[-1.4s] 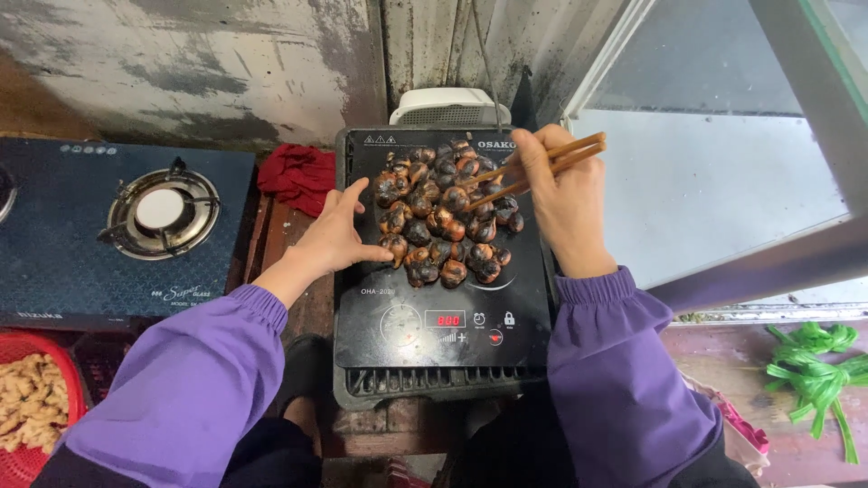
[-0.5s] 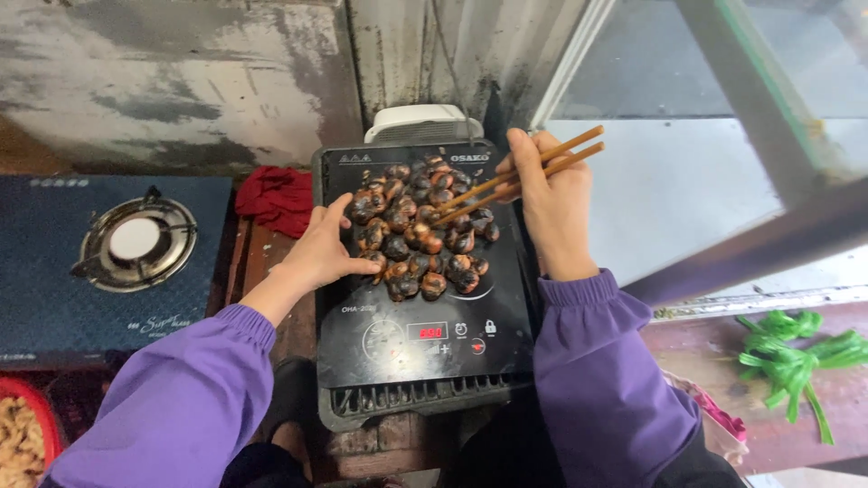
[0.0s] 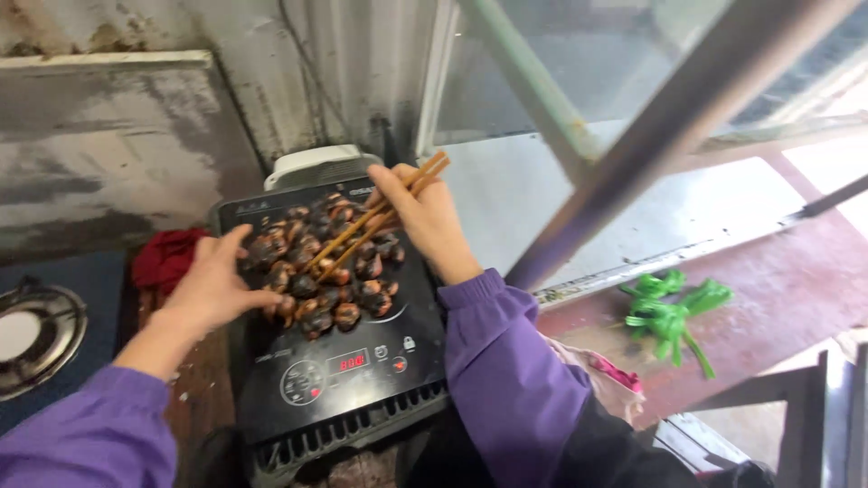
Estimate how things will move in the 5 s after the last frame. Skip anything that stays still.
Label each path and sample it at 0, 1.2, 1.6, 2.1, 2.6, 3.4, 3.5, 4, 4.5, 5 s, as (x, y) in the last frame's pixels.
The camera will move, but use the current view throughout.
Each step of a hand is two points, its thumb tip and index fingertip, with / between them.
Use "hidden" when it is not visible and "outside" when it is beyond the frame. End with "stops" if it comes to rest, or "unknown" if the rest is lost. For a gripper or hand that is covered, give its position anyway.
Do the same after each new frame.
pair of wooden chopsticks: (380, 217) (426, 227) (423, 202) (393, 195) (377, 202) (408, 184) (409, 184) (423, 182) (372, 199) (354, 216)
left hand: (279, 301)/(243, 230) (294, 342)/(254, 283) (308, 338)/(254, 276) (261, 290)/(236, 241) (310, 199)/(309, 194) (340, 472)/(343, 390) (341, 468)/(346, 389) (214, 234)/(186, 170) (246, 286)/(216, 241) (250, 276)/(221, 234)
right hand: (372, 171)/(373, 199) (407, 182)/(419, 219) (405, 168)/(421, 192) (365, 181)/(380, 192) (352, 195)/(359, 199) (395, 162)/(399, 174) (391, 163)/(396, 173) (429, 144)/(419, 174) (360, 174)/(363, 192) (336, 193)/(345, 207)

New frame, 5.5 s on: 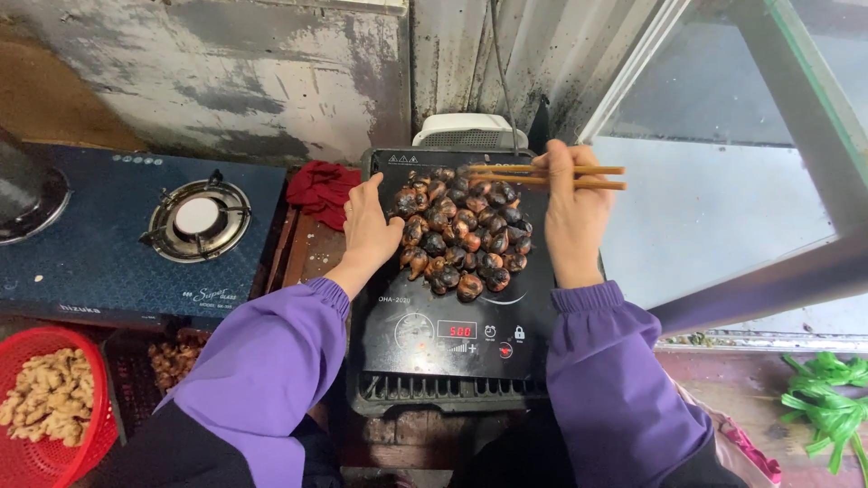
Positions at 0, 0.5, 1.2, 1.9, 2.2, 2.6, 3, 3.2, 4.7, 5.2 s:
pair of wooden chopsticks: (547, 176) (558, 178) (576, 180) (556, 185) (565, 184) (565, 180) (561, 181) (567, 178) (530, 185) (554, 179)
left hand: (391, 222)/(380, 176) (420, 203)/(422, 174) (422, 198)/(425, 179) (417, 198)/(416, 177) (416, 196)/(415, 177) (416, 195)/(414, 177) (414, 187)/(414, 175) (412, 189)/(417, 179) (417, 194)/(409, 170) (419, 189)/(409, 173)
right hand: (558, 140)/(542, 165) (581, 136)/(565, 167) (602, 138)/(577, 171) (592, 149)/(561, 176) (609, 148)/(576, 175) (616, 145)/(579, 172) (616, 147)/(574, 175) (620, 141)/(577, 169) (533, 154)/(529, 175) (582, 140)/(556, 168)

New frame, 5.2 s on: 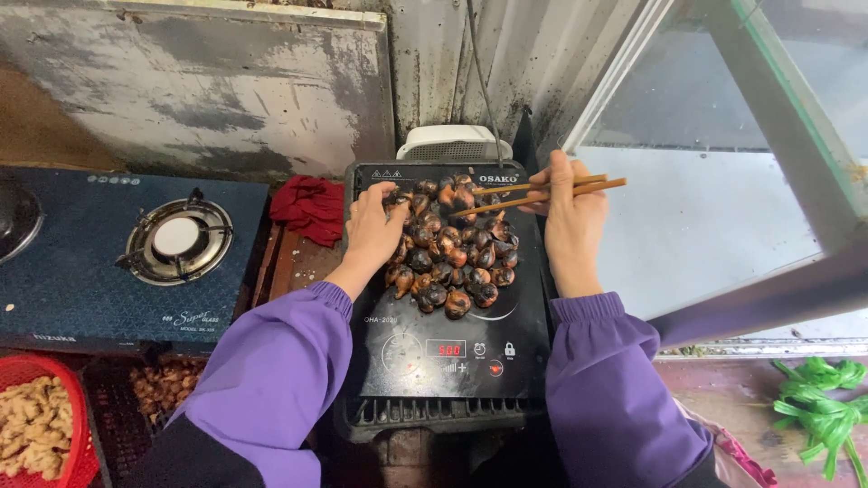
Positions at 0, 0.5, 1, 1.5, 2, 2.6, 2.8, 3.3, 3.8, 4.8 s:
pair of wooden chopsticks: (537, 194) (558, 191) (555, 194) (571, 188) (558, 195) (563, 198) (562, 200) (589, 196) (591, 192) (565, 193)
pile of charred shallots: (452, 245) (452, 245) (453, 245) (457, 245) (465, 244) (469, 244) (469, 245) (471, 244) (466, 245) (461, 243)
left hand: (402, 205)/(392, 188) (401, 206)/(390, 188) (403, 206)/(394, 190) (440, 221)/(424, 209) (442, 218)/(433, 206) (441, 221)/(428, 222) (444, 221)/(430, 222) (439, 214)/(431, 211) (403, 209)/(395, 201) (471, 228)/(466, 207)
right hand: (563, 154)/(538, 182) (612, 150)/(566, 183) (596, 154)/(556, 186) (603, 144)/(565, 180) (572, 151)/(550, 188) (578, 150)/(557, 189) (575, 151)/(555, 193) (607, 146)/(590, 187) (604, 148)/(596, 185) (572, 157)/(574, 190)

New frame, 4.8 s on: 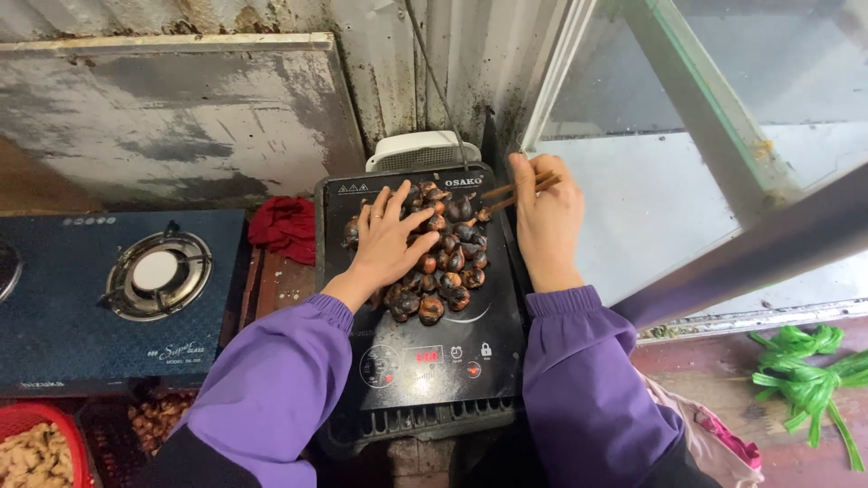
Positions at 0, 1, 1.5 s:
pair of wooden chopsticks: (517, 191) (502, 185) (517, 173)
left hand: (435, 233)/(430, 213) (357, 215)/(354, 198) (346, 215)/(340, 194)
right hand: (518, 155)/(526, 187) (498, 157)/(507, 177) (513, 138)/(512, 167)

